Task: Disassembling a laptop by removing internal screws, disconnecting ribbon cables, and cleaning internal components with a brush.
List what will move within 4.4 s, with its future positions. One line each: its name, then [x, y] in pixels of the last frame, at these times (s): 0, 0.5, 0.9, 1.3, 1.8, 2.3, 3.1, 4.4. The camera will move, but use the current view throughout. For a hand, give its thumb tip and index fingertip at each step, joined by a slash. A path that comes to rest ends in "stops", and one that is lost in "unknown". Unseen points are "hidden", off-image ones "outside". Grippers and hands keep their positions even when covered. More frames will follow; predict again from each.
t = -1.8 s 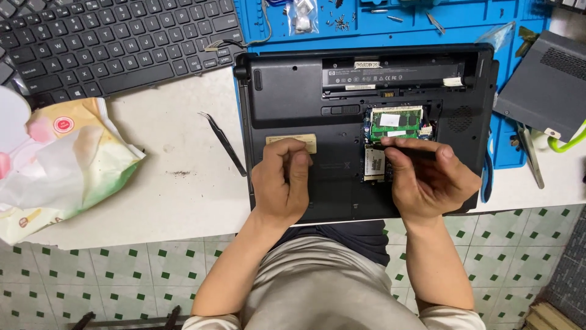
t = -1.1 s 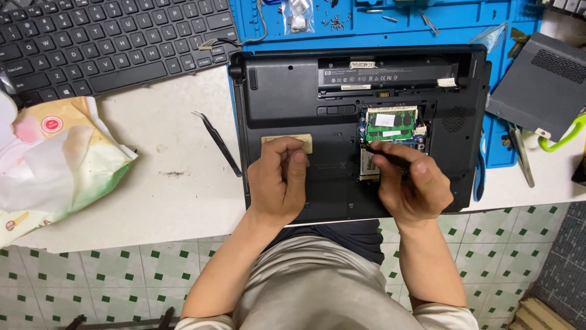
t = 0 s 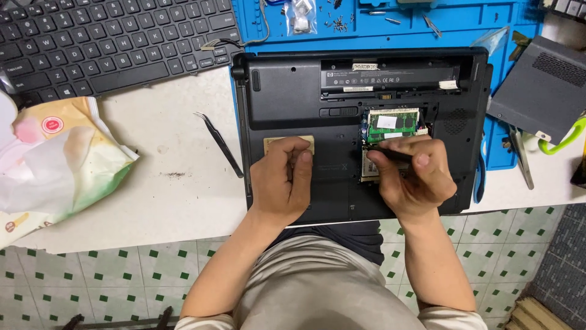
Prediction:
black precision screwdriver: [394, 154] [390, 156] [397, 154] [398, 153] [432, 153] [470, 160] stops
small silver screwdriver bit: hidden hidden hidden hidden [380, 154] [411, 150] hidden hidden
left hand: [299, 152]/[304, 144] [302, 150]/[307, 143] [300, 153]/[306, 145] [302, 152]/[308, 144] [371, 167]/[369, 145] [347, 57]/[361, 55] [360, 33]/[376, 43] [377, 9]/[381, 11]
right hand: [374, 153]/[413, 155] [378, 154]/[411, 159] [383, 153]/[421, 152] [383, 152]/[424, 152] [409, 157]/[478, 149] [442, 151]/[522, 166] [443, 159]/[515, 157] [442, 160]/[517, 160]

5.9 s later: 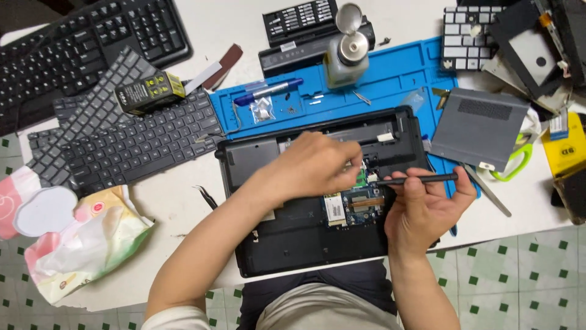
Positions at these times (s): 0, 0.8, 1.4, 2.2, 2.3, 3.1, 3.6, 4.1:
black precision screwdriver: [417, 180] [413, 183] [411, 185] [413, 183] [410, 181] [420, 182] [434, 183] [433, 183]
left hand: [358, 169]/[353, 170] [359, 189]/[355, 191] [354, 192]/[350, 194] [366, 196]/[354, 200] [366, 197]/[356, 199] [389, 193]/[373, 186] [321, 117]/[323, 115] [311, 112]/[322, 102]
right hand: [412, 177]/[461, 171] [406, 181]/[458, 173] [403, 183]/[456, 174] [401, 183]/[456, 169] [398, 183]/[450, 166] [421, 182]/[450, 168] [435, 179]/[477, 178] [433, 180]/[469, 180]

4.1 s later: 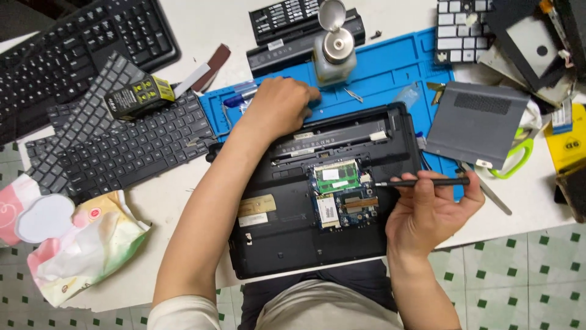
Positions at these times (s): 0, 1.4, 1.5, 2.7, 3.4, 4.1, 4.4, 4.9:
black precision screwdriver: [428, 182] [424, 188] [425, 197] [395, 227] [391, 204] [378, 226] [382, 221] [371, 208]
small silver screwdriver bit: [380, 184] [376, 188] [374, 188] [343, 209] [341, 201] [332, 208] [336, 206] [333, 203]
left hand: [304, 111]/[315, 100] [330, 126]/[333, 130] [338, 152]/[338, 152] [341, 202]/[342, 201] [337, 205]/[338, 200] [336, 205]/[337, 200] [336, 207]/[339, 199] [336, 245]/[332, 224]
right hand: [428, 180]/[466, 179] [422, 184]/[471, 184] [423, 188]/[478, 199] [385, 218]/[445, 247] [386, 201]/[437, 204] [369, 219]/[421, 246] [376, 216]/[425, 237] [366, 203]/[400, 209]

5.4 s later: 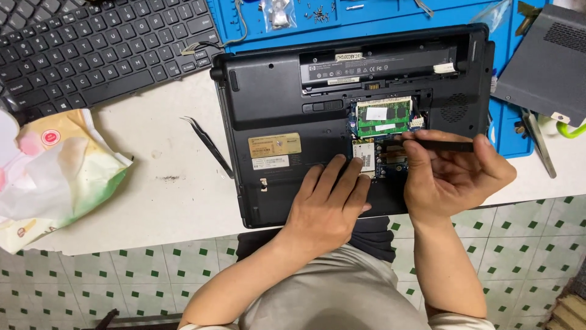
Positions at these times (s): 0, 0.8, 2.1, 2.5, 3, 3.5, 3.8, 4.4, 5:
black precision screwdriver: [434, 145] [429, 142] [413, 142] [401, 146] [401, 143] [403, 146] [411, 140] [405, 151] [389, 149]
right hand: [414, 137]/[476, 145] [407, 139]/[468, 142] [406, 152]/[445, 144] [393, 153]/[424, 147] [384, 147]/[419, 139] [383, 148]/[424, 143] [389, 146]/[444, 136] [385, 152]/[438, 151] [380, 150]/[424, 152]

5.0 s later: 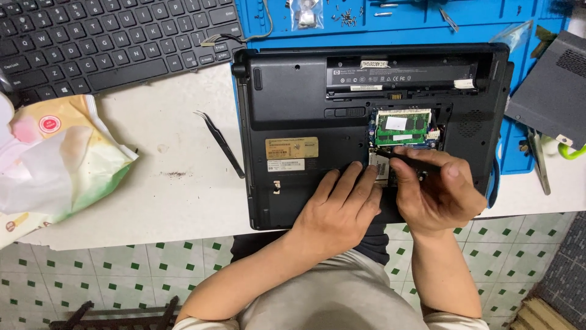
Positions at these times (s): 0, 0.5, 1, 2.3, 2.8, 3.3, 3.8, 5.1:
black precision screwdriver: [412, 162] [403, 160] [403, 162] [406, 160] [403, 160] [458, 156] [452, 150] [429, 161]
right hand: [398, 161]/[453, 170] [384, 157]/[429, 163] [388, 159]/[428, 165] [387, 160]/[430, 162] [390, 159]/[431, 161] [437, 152]/[507, 159] [428, 151]/[498, 146] [408, 164]/[456, 170]

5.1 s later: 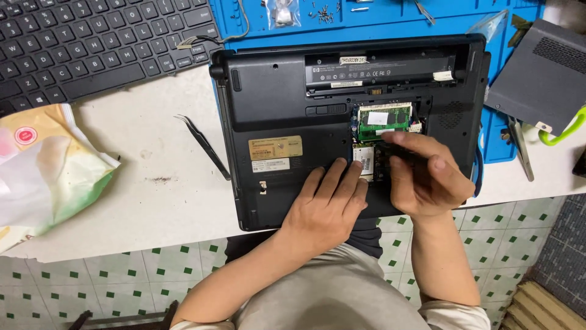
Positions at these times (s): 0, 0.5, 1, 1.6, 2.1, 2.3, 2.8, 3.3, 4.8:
black precision screwdriver: [407, 154] [410, 155] [405, 158] [475, 162] [500, 160] [500, 160] [498, 159] [504, 158] [526, 169]
small silver screwdriver bit: hidden hidden hidden hidden [447, 144] [446, 146] [442, 150] [448, 149] [482, 134]
left hand: [366, 200]/[364, 181] [366, 200]/[364, 181] [366, 199]/[364, 182] [370, 201]/[365, 187] [336, 164]/[361, 150] [334, 148]/[363, 137] [331, 149]/[355, 139] [356, 161]/[366, 152] [376, 210]/[381, 199]
right hand: [389, 158]/[432, 162] [389, 156]/[439, 161] [388, 155]/[428, 159] [448, 148]/[523, 166] [517, 155]/[534, 167] [518, 155]/[531, 162] [518, 150]/[530, 158] [527, 151]/[535, 159] [549, 166]/[549, 178]

